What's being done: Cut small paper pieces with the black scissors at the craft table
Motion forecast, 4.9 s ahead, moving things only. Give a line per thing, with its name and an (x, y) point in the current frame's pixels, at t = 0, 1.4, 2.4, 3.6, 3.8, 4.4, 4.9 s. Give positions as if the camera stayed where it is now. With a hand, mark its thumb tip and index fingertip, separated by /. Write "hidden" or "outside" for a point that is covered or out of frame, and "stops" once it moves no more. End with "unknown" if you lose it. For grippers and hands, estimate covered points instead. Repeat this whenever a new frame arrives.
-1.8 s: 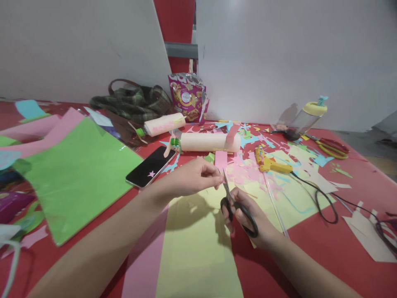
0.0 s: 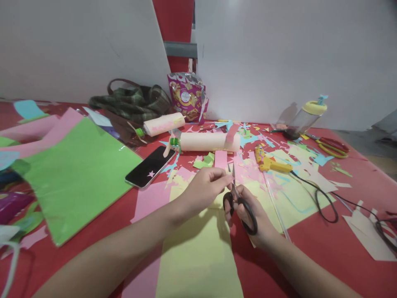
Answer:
black scissors: (236, 199) (236, 197) (249, 187) (237, 196) (234, 199) stops
tiny pink paper cutout: (232, 178) (231, 180) (233, 196) (227, 171) (226, 170) (228, 174) (228, 176)
left hand: (233, 177)/(228, 191) (233, 177)/(229, 191) (230, 194)/(225, 204) (227, 170)/(223, 183) (226, 169)/(222, 181) (227, 176)/(223, 187) (229, 176)/(225, 187)
right hand: (239, 206)/(238, 203) (237, 201)/(241, 199) (234, 199)/(247, 192) (231, 209)/(238, 196) (236, 215)/(236, 201) (240, 212)/(236, 201) (243, 211)/(234, 203)

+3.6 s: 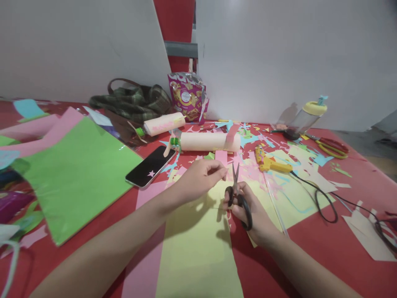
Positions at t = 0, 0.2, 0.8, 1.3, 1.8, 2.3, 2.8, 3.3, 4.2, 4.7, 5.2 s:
tiny pink paper cutout: (227, 171) (227, 170) (228, 174) (229, 176) (229, 176) (227, 176) (227, 176) (227, 175) (230, 177) stops
left hand: (227, 170)/(223, 183) (227, 169)/(222, 181) (228, 175)/(224, 187) (230, 175)/(225, 187) (229, 175)/(224, 187) (226, 176)/(221, 187) (225, 177)/(220, 188) (227, 176)/(222, 188) (232, 176)/(226, 191) (232, 178)/(224, 190) (233, 178)/(228, 194)
right hand: (232, 208)/(239, 196) (237, 214)/(236, 200) (240, 211)/(237, 201) (244, 211)/(234, 203) (244, 209)/(235, 203) (241, 206)/(235, 205) (241, 206)/(235, 207) (240, 206)/(236, 206) (242, 204)/(237, 203) (239, 205)/(236, 204) (238, 205)/(236, 203)

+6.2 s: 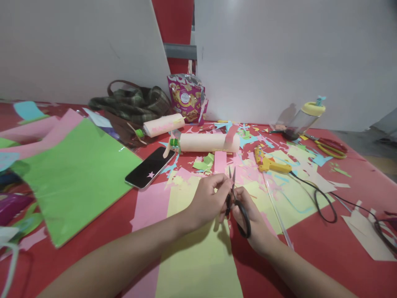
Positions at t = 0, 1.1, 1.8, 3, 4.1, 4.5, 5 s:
black scissors: (235, 201) (234, 198) (250, 184) (241, 188) (233, 199) stops
tiny pink paper cutout: (231, 182) (230, 181) (234, 191) (226, 199) (219, 209) stops
left hand: (232, 181)/(227, 198) (231, 180)/(224, 197) (233, 189)/(227, 200) (233, 203)/(222, 207) (174, 186)/(176, 192) (177, 195)/(168, 196) (177, 186)/(175, 191)
right hand: (235, 204)/(236, 204) (233, 204)/(237, 203) (237, 190)/(247, 188) (230, 199)/(241, 193) (221, 207)/(235, 201) stops

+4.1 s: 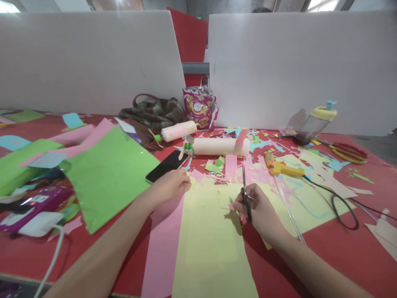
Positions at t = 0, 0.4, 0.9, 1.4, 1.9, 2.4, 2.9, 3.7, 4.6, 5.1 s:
black scissors: (246, 197) (246, 197) (245, 197) (247, 196) (243, 198) (250, 196) (255, 192) (242, 203) (236, 203) (233, 207)
tiny pink paper cutout: (232, 206) (232, 205) (232, 206) (233, 205) (231, 208) (235, 201) (239, 197) (230, 209) (229, 214) hidden
small square of yellow paper: (216, 197) (216, 197) (216, 197) (216, 197) (225, 198) (228, 170) (239, 186) (224, 196) (221, 204) (221, 203)
left hand: (189, 185)/(190, 191) (192, 193)/(183, 193) (191, 184)/(190, 190) (217, 203)/(222, 194) (223, 208)/(228, 197) (218, 206)/(223, 179) (224, 222)/(235, 202) (222, 196)/(218, 186) (232, 209)/(238, 214) (230, 213)/(238, 217)
right hand: (234, 204)/(247, 199) (233, 203)/(247, 199) (234, 204)/(247, 198) (236, 202)/(249, 196) (234, 206)/(245, 199) (239, 201)/(253, 197) (244, 196)/(258, 194) (236, 211)/(248, 202) (239, 213)/(243, 206) (241, 215)/(241, 209)

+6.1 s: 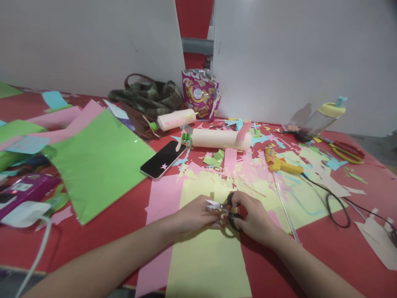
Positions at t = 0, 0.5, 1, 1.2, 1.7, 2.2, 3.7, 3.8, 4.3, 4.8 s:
black scissors: (226, 209) (229, 206) (233, 199) (243, 191) (240, 195) (242, 194) stops
tiny pink paper cutout: hidden hidden (224, 210) (222, 205) (225, 208) (227, 208) (234, 169) (234, 169) (233, 172) (234, 174)
small square of yellow paper: (218, 199) (219, 200) (220, 197) (222, 195) (221, 192) (222, 190) (227, 154) (227, 154) (226, 156) (226, 159)
left hand: (232, 216)/(234, 217) (231, 222)/(235, 218) (232, 210)/(232, 208) (226, 201)/(215, 204) (229, 207)/(225, 209) (227, 211)/(233, 205) (235, 167)/(233, 179) (236, 168)/(234, 181) (235, 170)/(234, 186) (237, 171)/(238, 190)
right hand: (238, 218)/(236, 215) (238, 213)/(237, 208) (233, 207)/(239, 201) (237, 198)/(247, 193) (229, 208)/(245, 195) (230, 205)/(246, 192) (245, 197)/(241, 194) (243, 197)/(240, 194) (243, 198)/(240, 196) (246, 194)/(240, 196)

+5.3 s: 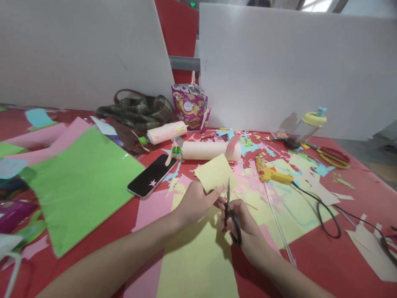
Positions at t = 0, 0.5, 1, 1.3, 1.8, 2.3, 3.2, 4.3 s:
black scissors: (230, 212) (228, 216) (225, 219) (222, 223) (220, 228) (218, 234) (218, 238) (218, 243)
tiny pink paper cutout: (222, 190) (220, 190) (216, 194) (212, 197) (206, 202) (195, 208) hidden hidden
small square of yellow paper: (215, 173) (217, 175) (217, 178) (215, 180) (213, 185) (206, 189) (208, 208) (204, 210)
left hand: (226, 187)/(224, 201) (223, 190)/(217, 202) (218, 196)/(212, 204) (213, 200)/(208, 208) (207, 204)/(201, 212) (195, 212)/(191, 213) (189, 223)/(195, 225) (182, 226)/(176, 230)
right hand: (229, 215)/(232, 216) (222, 224)/(230, 217) (220, 230)/(228, 224) (219, 235)/(226, 227) (218, 242)/(224, 234) (214, 246)/(222, 238) (216, 252)/(222, 243) (215, 259)/(224, 242)

